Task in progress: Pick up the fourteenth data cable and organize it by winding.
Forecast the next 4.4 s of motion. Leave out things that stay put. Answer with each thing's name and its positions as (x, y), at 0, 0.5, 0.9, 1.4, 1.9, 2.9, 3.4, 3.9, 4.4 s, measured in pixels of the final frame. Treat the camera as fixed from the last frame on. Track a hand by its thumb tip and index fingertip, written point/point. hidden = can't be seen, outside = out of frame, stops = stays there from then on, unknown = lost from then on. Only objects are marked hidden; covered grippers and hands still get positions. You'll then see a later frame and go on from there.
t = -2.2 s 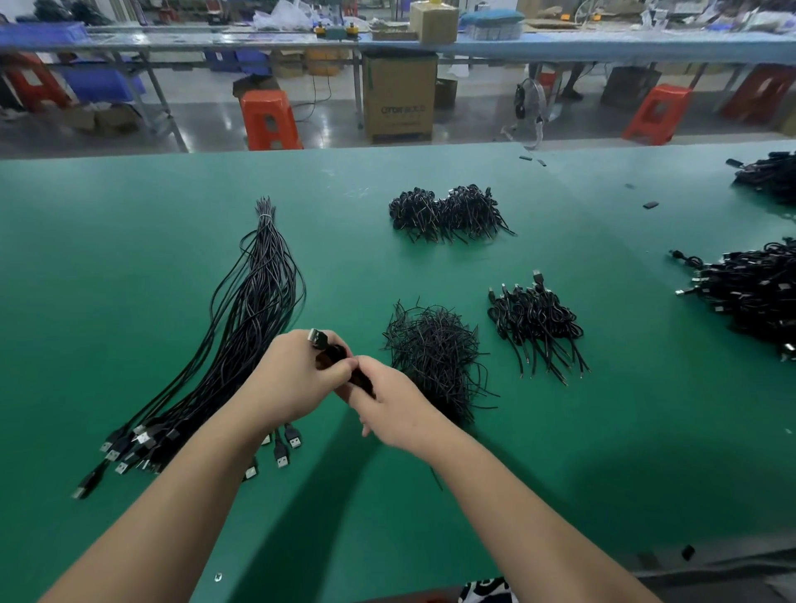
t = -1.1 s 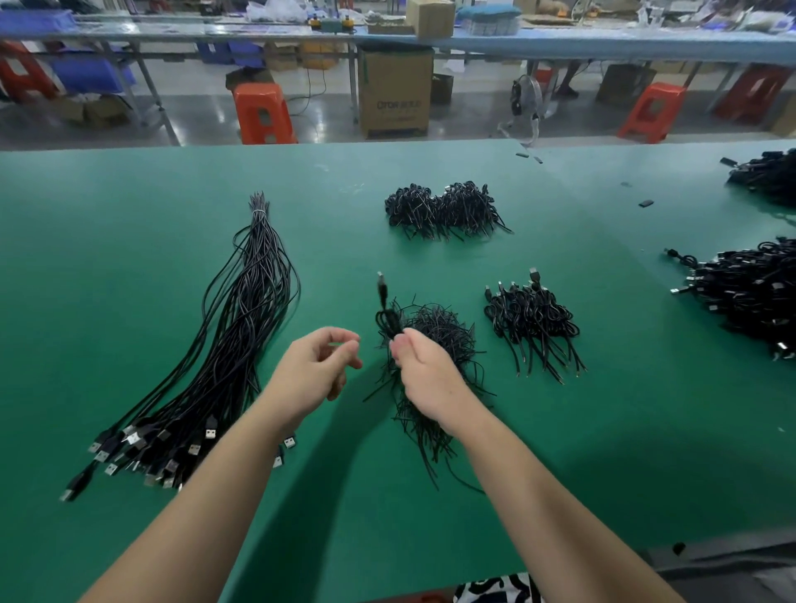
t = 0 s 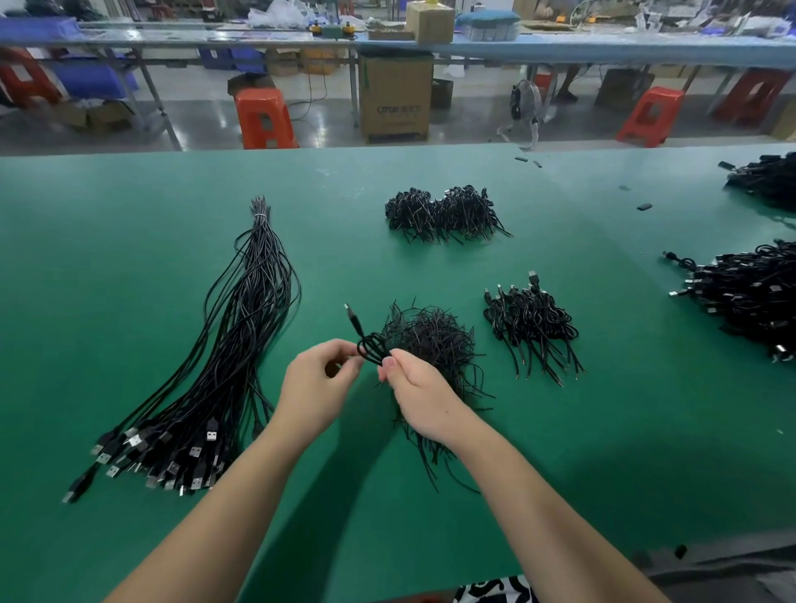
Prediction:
black USB data cable: (377, 352) (377, 352) (376, 353) (378, 358) (371, 373) (359, 377) (363, 382) (368, 383) (364, 344)
black twist tie: (362, 357) (375, 367) (374, 365) hidden hidden hidden hidden hidden (356, 355)
left hand: (359, 359)/(367, 363) (375, 376)/(378, 381) (370, 369)/(374, 378) (364, 375)/(372, 375) (364, 353)/(374, 359) (355, 348)/(352, 374) (357, 368)/(360, 372) (350, 370)/(346, 372) (355, 350)/(352, 362)
right hand: (385, 354)/(381, 381) (385, 353)/(388, 382) (382, 354)/(390, 383) (387, 364)/(392, 383) (371, 366)/(372, 388) (368, 383)/(373, 390) (366, 393)/(378, 398) (359, 383)/(367, 380) (361, 358)/(353, 341)

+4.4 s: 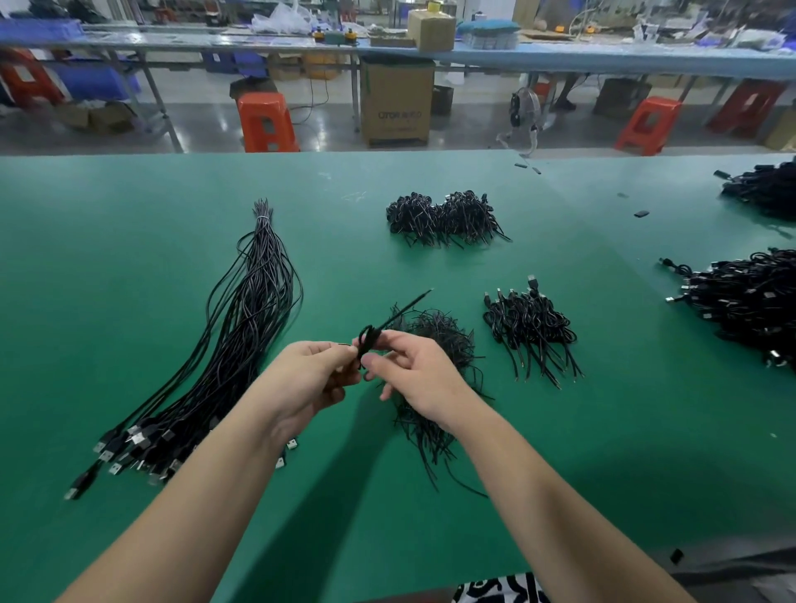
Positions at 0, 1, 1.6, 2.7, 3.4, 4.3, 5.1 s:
black USB data cable: (367, 344) (365, 357) (376, 377) (373, 371) (365, 358) (369, 362) (383, 361)
black twist tie: (359, 354) (352, 346) (367, 365) (369, 361) (357, 356) (363, 358) (382, 359)
left hand: (358, 350)/(355, 361) (348, 348)/(350, 359) (358, 366)/(357, 371) (355, 361)/(354, 368) (344, 355)/(348, 361) (360, 357)/(349, 354) (364, 350)/(345, 334)
right hand: (363, 358)/(356, 341) (364, 369)/(353, 345) (369, 352)/(355, 367) (368, 352)/(361, 375) (367, 356)/(359, 349) (368, 355)/(351, 362) (382, 362)/(376, 365)

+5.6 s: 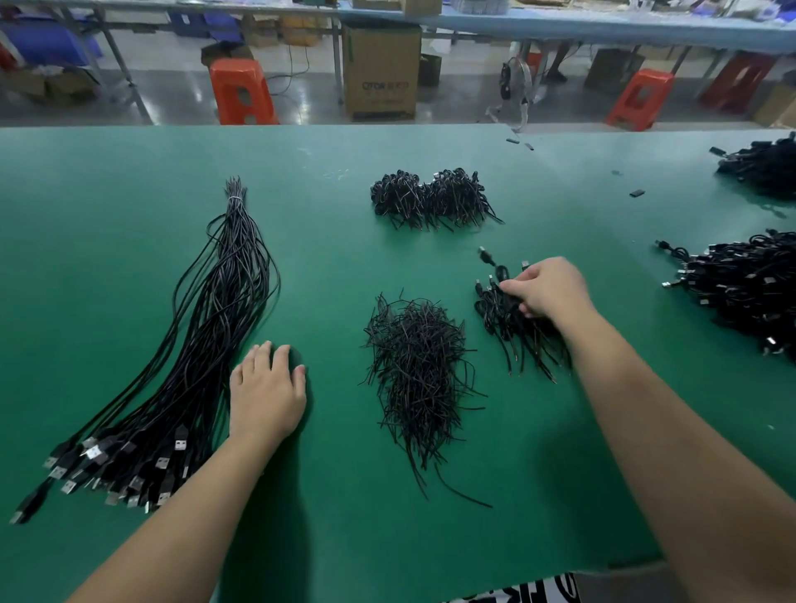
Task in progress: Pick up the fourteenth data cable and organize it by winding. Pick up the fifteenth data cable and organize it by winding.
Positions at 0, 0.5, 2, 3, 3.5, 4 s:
black USB data cable: (506, 286) (530, 302) hidden hidden hidden hidden
black USB data cable: hidden hidden hidden (258, 352) (294, 384) (312, 359)
left hand: (298, 367)/(283, 348) (296, 371)/(281, 352) (212, 367)/(196, 364) (252, 383)/(255, 388) (301, 355)/(291, 371) (298, 324)/(334, 342)
right hand: (502, 283)/(510, 290) (527, 293)/(538, 303) (307, 419)/(312, 399) (311, 411)/(310, 363) (314, 392)/(314, 419) (313, 376)/(313, 406)

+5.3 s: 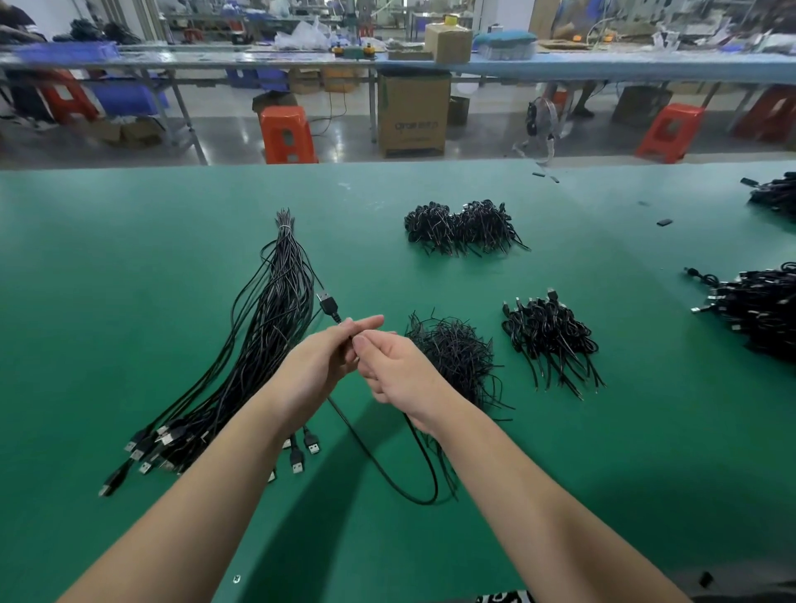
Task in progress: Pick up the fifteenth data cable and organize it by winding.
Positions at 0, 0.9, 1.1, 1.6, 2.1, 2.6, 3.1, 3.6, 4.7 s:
black USB data cable: (354, 348) (366, 339) (360, 332) (336, 339) (362, 328) (341, 308) (354, 286) (325, 286) (372, 365)
left hand: (349, 321)/(383, 321) (358, 353)/(370, 380) (347, 318)/(370, 319) (351, 307)/(371, 336) (347, 300)/(370, 295) (360, 275)/(389, 305) (339, 267)/(364, 264) (324, 246)/(355, 253) (392, 339)/(403, 370)
right hand: (357, 336)/(352, 363) (379, 320)/(383, 350) (371, 328)/(374, 358) (365, 342)/(369, 373) (369, 316)/(369, 345) (371, 288)/(373, 322) (367, 285)/(373, 320) (371, 322)/(376, 354) (356, 391)/(385, 381)

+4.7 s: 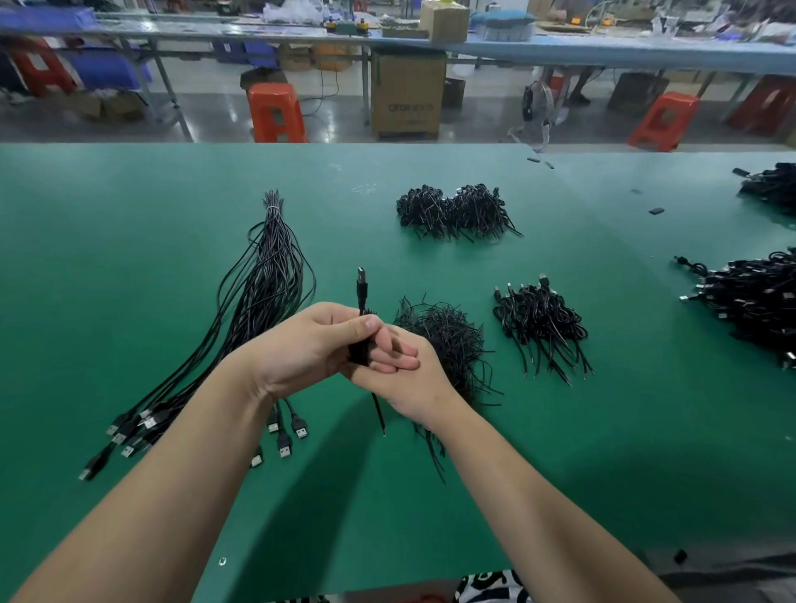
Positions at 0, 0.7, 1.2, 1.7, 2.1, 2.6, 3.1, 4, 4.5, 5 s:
black USB data cable: (361, 348) (371, 345) (361, 343) (365, 346) (368, 321) (425, 308) (426, 315) (382, 335) (389, 326) (383, 349)
black twist tie: hidden hidden hidden hidden hidden (392, 370) (389, 370) (376, 345) (381, 340) (382, 338)
left hand: (382, 322)/(392, 354) (372, 321)/(382, 353) (371, 324)/(355, 335) (360, 333)/(361, 344) (376, 315)/(373, 335) (385, 376)/(377, 371) (377, 373)/(378, 377) (365, 346)/(376, 344) (369, 349)/(373, 342) (367, 328)/(376, 332)
right hand: (345, 374)/(374, 365) (359, 364)/(377, 361) (364, 354)/(366, 341) (355, 356)/(349, 350) (381, 334)/(384, 343) (427, 307)/(427, 333) (429, 317)/(429, 343) (387, 335)/(381, 356) (394, 329)/(403, 350) (378, 337)/(377, 361)

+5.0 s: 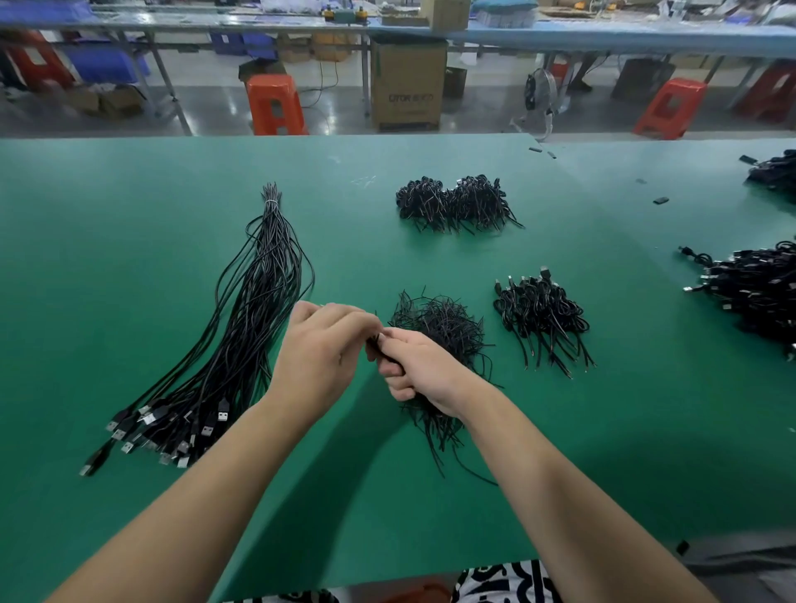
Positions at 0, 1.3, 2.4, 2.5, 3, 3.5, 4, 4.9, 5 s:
black USB data cable: (381, 344) (368, 346) (360, 326) (367, 330) (376, 336) (391, 348) (372, 331) (364, 334) (369, 343)
black twist tie: (379, 333) (365, 336) (347, 327) (353, 329) (370, 331) (381, 335) (362, 332) stops
left hand: (363, 323)/(373, 327) (365, 338)/(366, 343) (347, 330)/(354, 341) (353, 331)/(357, 341) (362, 334)/(362, 339) (375, 339)/(376, 341) (356, 334)/(355, 340) (345, 338)/(348, 342) (344, 341)/(350, 346)
right hand: (376, 332)/(374, 356) (374, 350)/(392, 361) (368, 320)/(362, 311) (367, 320)/(363, 316) (376, 315)/(366, 327) (383, 321)/(387, 322) (370, 333)/(368, 330) (360, 329)/(359, 336) (365, 326)/(365, 322)

